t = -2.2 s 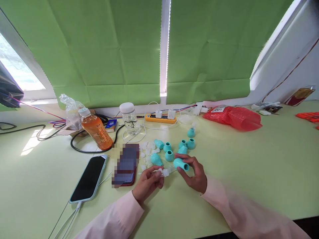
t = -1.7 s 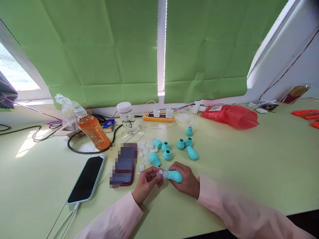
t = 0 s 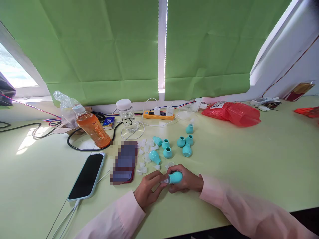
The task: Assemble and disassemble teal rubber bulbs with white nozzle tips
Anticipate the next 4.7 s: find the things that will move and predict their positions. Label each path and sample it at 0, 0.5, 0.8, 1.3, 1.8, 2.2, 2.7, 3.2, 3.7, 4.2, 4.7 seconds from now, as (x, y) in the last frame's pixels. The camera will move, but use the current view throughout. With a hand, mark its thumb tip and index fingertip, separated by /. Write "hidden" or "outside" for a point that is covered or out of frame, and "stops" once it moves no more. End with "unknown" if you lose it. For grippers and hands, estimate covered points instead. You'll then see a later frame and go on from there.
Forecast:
teal rubber bulb: (175, 177) (180, 168) (181, 167) (181, 170) (181, 171) (179, 172) (179, 173) (178, 173) (175, 185) (171, 141) (172, 138)
clear plastic nozzle base: (166, 179) (170, 169) (170, 168) (168, 171) (168, 172) (168, 173) (168, 175) (167, 174) (165, 175) (173, 133) (174, 131)
white nozzle tip: (158, 167) (158, 167) (158, 168) (159, 170) (161, 171) (162, 172) (162, 175) (161, 173) (158, 171) (174, 126) (175, 127)
left hand: (165, 185)/(171, 178) (157, 170)/(157, 168) (156, 170)/(160, 170) (160, 173)/(163, 167) (161, 173)/(162, 169) (162, 175)/(165, 173) (162, 178)/(167, 176) (161, 175)/(165, 171) (160, 175)/(163, 171) (155, 167)/(158, 162) (148, 165)/(148, 157)
right hand: (169, 192)/(169, 179) (172, 173)/(171, 167) (172, 173)/(172, 167) (172, 175)/(169, 169) (171, 177)/(169, 170) (170, 178)/(168, 172) (170, 180)/(168, 175) (169, 178)/(168, 177) (169, 175)/(167, 181) (172, 137)/(172, 134) (172, 134)/(173, 126)

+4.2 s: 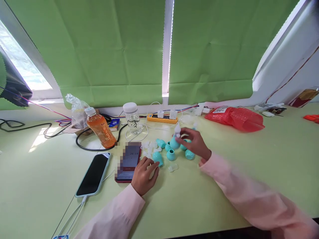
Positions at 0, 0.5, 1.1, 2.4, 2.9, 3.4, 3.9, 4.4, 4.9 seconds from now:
left hand: (158, 168)/(162, 163) (151, 166)/(152, 158) (142, 162)/(147, 157) (147, 166)/(151, 163) (144, 166)/(151, 160) (151, 166)/(150, 166) (151, 171)/(158, 168) (161, 172)/(160, 167) (161, 171)/(158, 166)
right hand: (176, 139)/(176, 136) (176, 137)/(176, 129) (165, 169)/(160, 165) (156, 168)/(154, 166) (157, 168)/(151, 161) (156, 170)/(155, 169) (165, 180)/(163, 178) (165, 177)/(162, 173) (166, 173)/(163, 169)

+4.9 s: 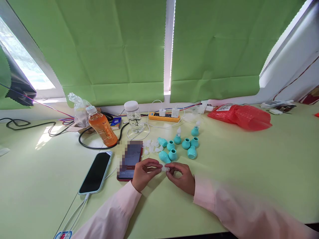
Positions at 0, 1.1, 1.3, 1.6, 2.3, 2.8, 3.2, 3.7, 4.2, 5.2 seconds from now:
teal rubber bulb: (172, 155) (172, 155) (172, 155) (172, 155) (172, 155) (172, 155) (172, 155) (173, 155) (172, 166) (175, 172)
clear plastic nozzle base: (165, 169) (166, 170) (167, 172) (166, 170) (164, 176) (163, 175) (162, 174) (159, 165) (156, 163) (163, 168)
left hand: (162, 171)/(159, 165) (162, 176)/(168, 170) (162, 177)/(166, 175) (163, 176)/(165, 167) (164, 178)/(167, 174) (166, 178)/(168, 171) (165, 176)/(165, 171) (161, 168)/(162, 158) (158, 166)/(155, 160) (162, 171)/(160, 165)
right hand: (168, 172)/(165, 168) (168, 170)/(167, 169) (168, 172)/(166, 170) (167, 173)/(167, 170) (168, 175)/(169, 173) (168, 173)/(169, 171) (170, 172)/(172, 168) (173, 158)/(174, 149) (172, 171)/(170, 167) (171, 172)/(167, 166)

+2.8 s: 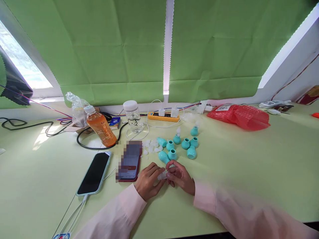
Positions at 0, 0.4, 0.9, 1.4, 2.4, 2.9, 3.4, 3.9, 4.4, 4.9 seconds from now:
teal rubber bulb: (172, 155) (172, 155) (172, 155) (171, 166) (174, 172) (174, 173) (174, 172) (172, 179) (171, 181) (174, 174)
clear plastic nozzle base: (162, 175) (161, 175) (158, 165) (155, 163) (163, 169) (164, 170) (163, 172) (163, 176) (163, 179) (162, 170)
left hand: (165, 179)/(167, 172) (165, 177)/(164, 172) (161, 169)/(161, 159) (157, 166)/(154, 160) (161, 172)/(160, 165) (164, 175)/(162, 171) (160, 178)/(164, 187) (161, 169)/(158, 180) (161, 172)/(158, 183) (150, 158)/(153, 156)
right hand: (168, 174)/(168, 171) (170, 173)/(171, 168) (172, 158)/(173, 149) (172, 172)/(169, 167) (171, 172)/(167, 166) (171, 174)/(167, 170) (170, 177)/(169, 175) (169, 179)/(166, 177) (167, 185)/(168, 185) (166, 178)/(166, 173)

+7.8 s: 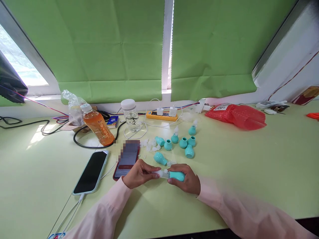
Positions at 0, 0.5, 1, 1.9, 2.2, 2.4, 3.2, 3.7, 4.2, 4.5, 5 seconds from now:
teal rubber bulb: (177, 176) (177, 176) (175, 150) stops
clear plastic nozzle base: (165, 174) (165, 172) (179, 147) (178, 144) stops
white nozzle tip: (160, 173) (158, 170) (181, 145) (179, 141) stops
clear plastic nozzle base: hidden hidden hidden (143, 149) (140, 150) (135, 148) (157, 162) (158, 164) stops
left hand: (160, 178)/(164, 172) (159, 173)/(161, 163) (143, 152)/(146, 148) (144, 152)/(147, 148) (142, 149)/(143, 146) (140, 148)/(139, 144) (157, 157)/(156, 163) (158, 159)/(158, 165) (157, 161)/(157, 167) (158, 161)/(158, 167) (159, 162)/(159, 169)
right hand: (168, 181)/(166, 177) (169, 178)/(167, 174) (177, 148)/(178, 143) (162, 166)/(159, 160) (152, 164)/(149, 157) (145, 161)/(144, 157) (164, 163)/(162, 162) (161, 162)/(161, 161) (161, 163)/(157, 159) (161, 164)/(158, 161) (160, 165)/(158, 162)

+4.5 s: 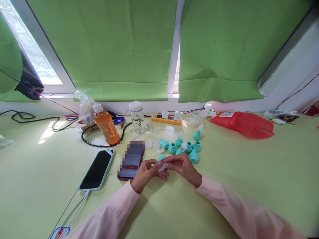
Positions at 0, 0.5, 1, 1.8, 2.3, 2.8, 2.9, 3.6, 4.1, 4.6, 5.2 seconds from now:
teal rubber bulb: (160, 159) (160, 159) (160, 159) (160, 159) (166, 165) (173, 169) (174, 171) (179, 170) (178, 173) stops
clear plastic nozzle base: (163, 167) (163, 168) (164, 167) (157, 159) (158, 161) (158, 159) (159, 161) (165, 169) (167, 173) (168, 177) (172, 168)
left hand: (163, 162)/(163, 169) (164, 164)/(164, 171) (163, 163)/(165, 169) (159, 162)/(159, 162) (159, 163)/(158, 159) (160, 161)/(158, 156) (160, 161)/(155, 162) (167, 172)/(166, 170) (169, 177)/(171, 172) (169, 180)/(175, 175) (144, 161)/(153, 156)
right hand: (166, 166)/(163, 162) (165, 167)/(163, 164) (166, 164)/(164, 162) (168, 164)/(166, 154) (165, 168)/(160, 161) (171, 177)/(173, 164) (172, 178)/(176, 166) (175, 177)/(175, 167) (173, 176)/(172, 174) (169, 184)/(170, 178) (172, 171)/(171, 169)

